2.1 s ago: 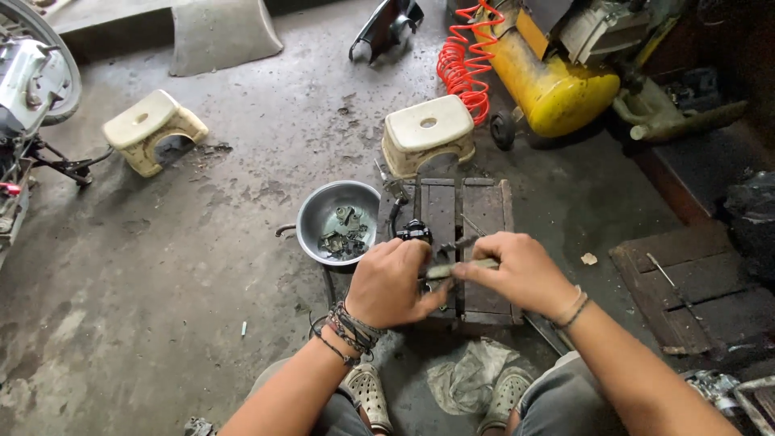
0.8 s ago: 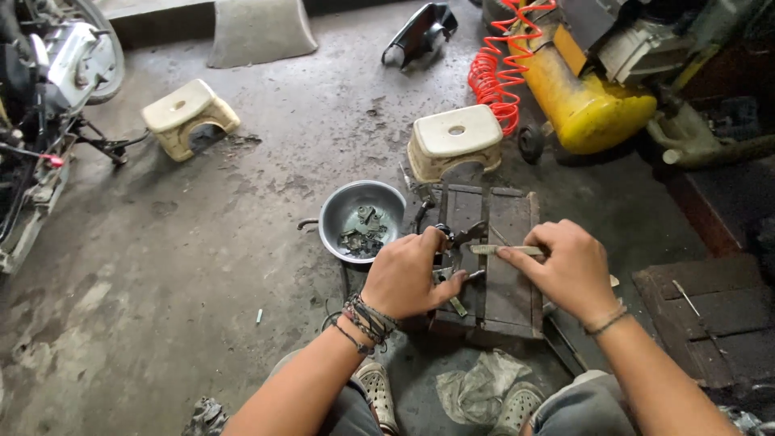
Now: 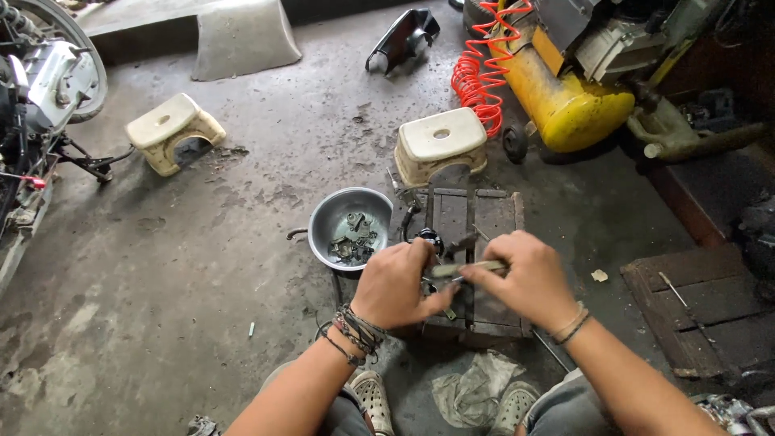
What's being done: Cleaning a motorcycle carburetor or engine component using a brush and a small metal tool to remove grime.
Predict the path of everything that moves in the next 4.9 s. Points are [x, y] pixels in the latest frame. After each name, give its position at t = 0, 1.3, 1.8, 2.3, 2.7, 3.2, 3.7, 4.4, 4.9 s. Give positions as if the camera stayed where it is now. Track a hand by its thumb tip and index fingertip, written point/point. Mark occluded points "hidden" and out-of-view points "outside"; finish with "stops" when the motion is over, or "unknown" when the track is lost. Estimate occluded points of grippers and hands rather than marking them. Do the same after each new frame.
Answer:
small pale cleaning brush: [470, 268] [494, 251] [499, 252] [477, 269] [474, 274] [476, 262] [482, 248] [488, 247] [471, 265]
grimy metal motorcycle part with bracket: [441, 266] [432, 264] [433, 260] [436, 268] [435, 267] [441, 271] [437, 262] [428, 252] [440, 274]
left hand: [453, 289]/[430, 263] [446, 286]/[423, 265] [444, 281]/[418, 255] [445, 287]/[424, 261] [446, 289]/[425, 261] [455, 295]/[429, 264] [451, 282]/[424, 260] [443, 270]/[414, 249] [457, 290]/[427, 263]
right hand: [462, 269]/[488, 270] [486, 253]/[512, 256] [493, 252]/[510, 262] [468, 269]/[486, 276] [465, 275]/[483, 278] [467, 266]/[488, 264] [471, 250]/[497, 248] [484, 252]/[514, 249] [468, 268]/[495, 264]

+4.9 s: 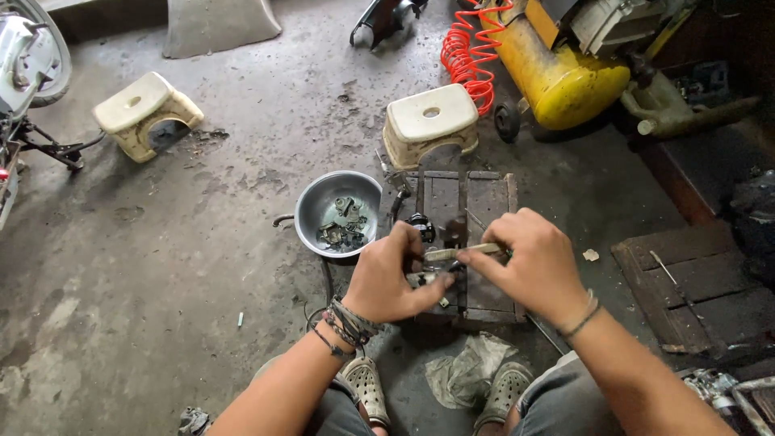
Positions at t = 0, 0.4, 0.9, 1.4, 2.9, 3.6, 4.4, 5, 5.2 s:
small pale cleaning brush: [464, 252] [480, 254] [481, 252] [494, 237] [472, 247] [507, 238] [499, 244] [489, 245] [492, 242]
grimy metal motorcycle part with bracket: [431, 263] [428, 265] [441, 264] [430, 259] [437, 259] [422, 250] [440, 263] [423, 245] [438, 258]
left hand: [449, 279]/[418, 252] [447, 274]/[418, 254] [447, 276]/[421, 260] [439, 273]/[413, 256] [451, 271]/[426, 242] [443, 263]/[407, 232] [458, 297]/[435, 247] [439, 268]/[401, 257] [450, 281]/[415, 270]
right hand: [461, 255]/[488, 250] [475, 255]/[501, 257] [476, 254]/[498, 256] [499, 241]/[528, 242] [472, 249]/[496, 258] [506, 237]/[531, 258] [476, 243]/[476, 241] [495, 242]/[492, 252] [481, 241]/[498, 255]

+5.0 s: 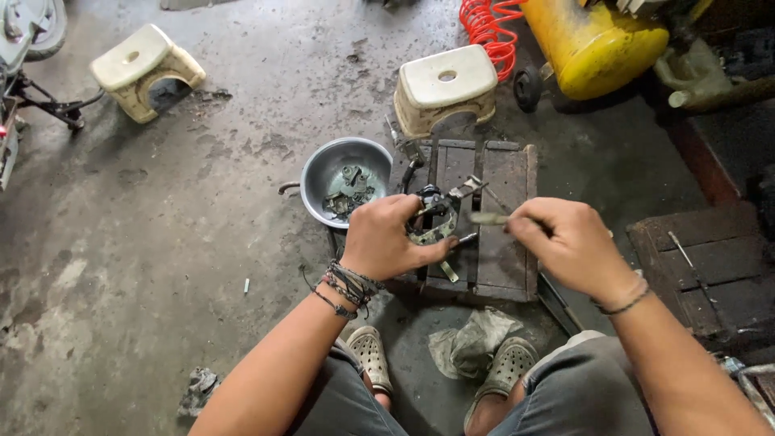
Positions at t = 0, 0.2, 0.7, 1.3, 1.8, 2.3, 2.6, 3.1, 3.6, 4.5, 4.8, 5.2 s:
small pale cleaning brush: [506, 220] [509, 218] [506, 217] [506, 220] [473, 218] [470, 214] [510, 205] [475, 218] [473, 221] [479, 213] [472, 210] [474, 209]
grimy metal motorcycle part with bracket: [436, 218] [451, 232] [451, 229] [449, 231] [455, 236] [451, 232] [432, 221] [452, 237] [449, 238] [449, 222] stops
left hand: [452, 243]/[412, 230] [463, 256]/[426, 244] [457, 256]/[415, 239] [455, 260]/[414, 246] [475, 264]/[432, 245] [461, 255]/[425, 240] [442, 244]/[404, 230] [464, 263]/[426, 243] [459, 260]/[422, 242] [456, 251]/[419, 236] [466, 257]/[429, 237] [467, 255]/[429, 239]
right hand: [514, 217]/[509, 228] [498, 216]/[514, 231] [495, 216]/[514, 236] [496, 222]/[517, 238] [480, 222]/[516, 248] [475, 220]/[501, 236] [510, 211]/[539, 229] [480, 223]/[505, 238] [478, 228]/[507, 244] [485, 217]/[509, 241] [476, 221]/[490, 231] [474, 217]/[502, 239]

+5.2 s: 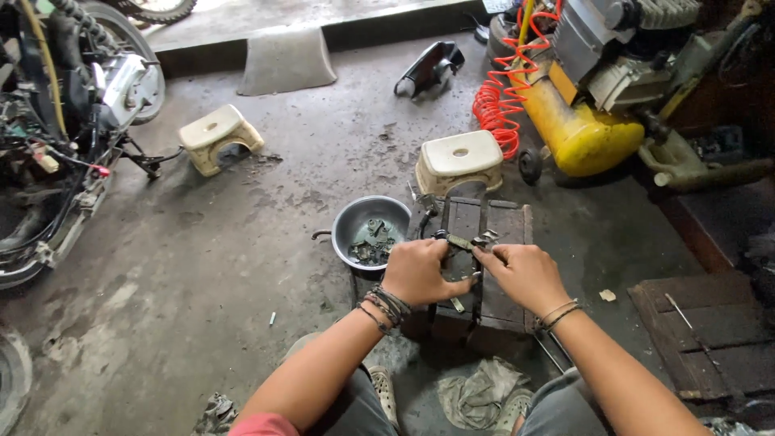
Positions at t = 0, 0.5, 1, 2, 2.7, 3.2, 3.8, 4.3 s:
small pale cleaning brush: [477, 248] [485, 251] [486, 250] [499, 238] [478, 256] [479, 263] [489, 258] [475, 262]
grimy metal motorcycle part with bracket: [459, 260] [458, 261] [450, 259] [436, 248] [442, 263] [441, 270] [439, 265] [444, 270]
left hand: [471, 284]/[439, 269] [463, 285]/[432, 268] [463, 281]/[430, 269] [446, 268]/[412, 256] [451, 282]/[424, 269] [444, 288]/[419, 270] [443, 285]/[415, 268] [449, 291]/[421, 270]
right hand: [477, 254]/[501, 275] [485, 252]/[508, 274] [479, 250]/[504, 271] [499, 240]/[529, 255] [478, 259]/[508, 272] [481, 267]/[505, 268] [483, 260]/[516, 269] [472, 264]/[503, 274]

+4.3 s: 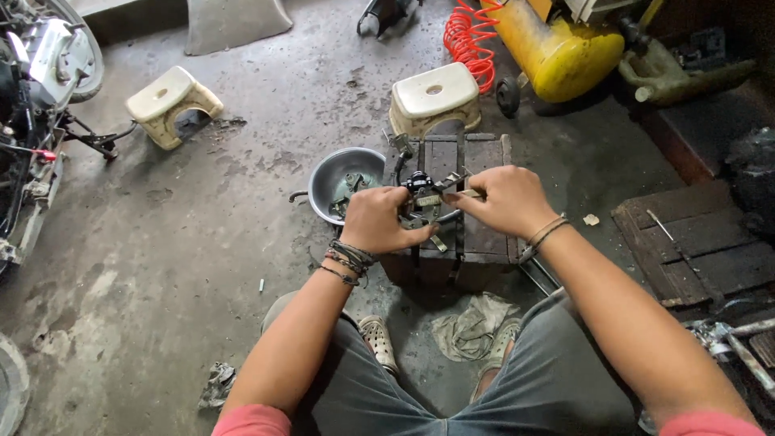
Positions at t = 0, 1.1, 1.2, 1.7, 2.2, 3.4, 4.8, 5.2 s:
small pale cleaning brush: [453, 197] [430, 187] [426, 181] [425, 179] [427, 181] [422, 185] [423, 175] [419, 183]
grimy metal motorcycle part with bracket: [421, 210] [414, 192] [421, 197] [422, 197] [410, 186] [416, 190] [419, 194] [409, 188]
left hand: [429, 231]/[398, 213] [431, 208]/[394, 205] [438, 212]/[401, 206] [443, 215]/[404, 209] [432, 203]/[391, 198] [438, 202]/[402, 201] [435, 215]/[396, 207] [433, 204]/[394, 204]
right hand: [450, 199]/[483, 206] [453, 209]/[429, 186] [450, 206]/[423, 178] [450, 205]/[425, 179] [454, 206]/[428, 180] [448, 215]/[423, 188] [448, 201]/[424, 180] [450, 212]/[422, 186]

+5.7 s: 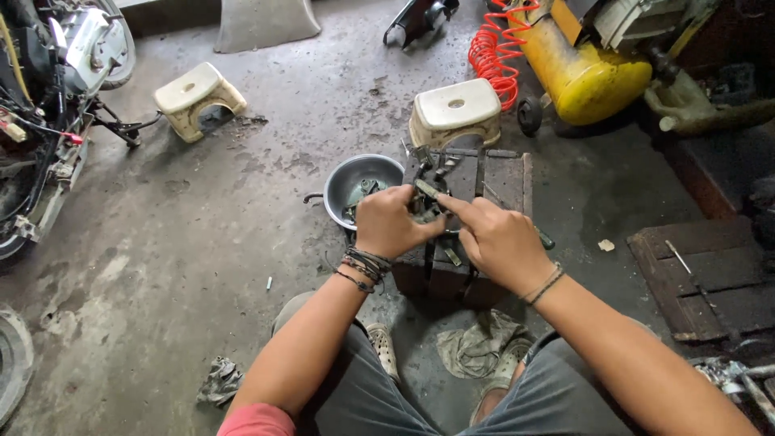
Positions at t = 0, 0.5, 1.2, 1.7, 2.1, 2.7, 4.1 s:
small pale cleaning brush: [438, 196] [440, 193] [445, 191] [443, 192] [452, 187] [442, 197] [442, 197]
left hand: [449, 220]/[412, 214] [449, 214]/[412, 211] [439, 207]/[400, 206] [447, 213]/[408, 207] [441, 212]/[402, 205] [448, 215]/[408, 208] [447, 221]/[411, 211]

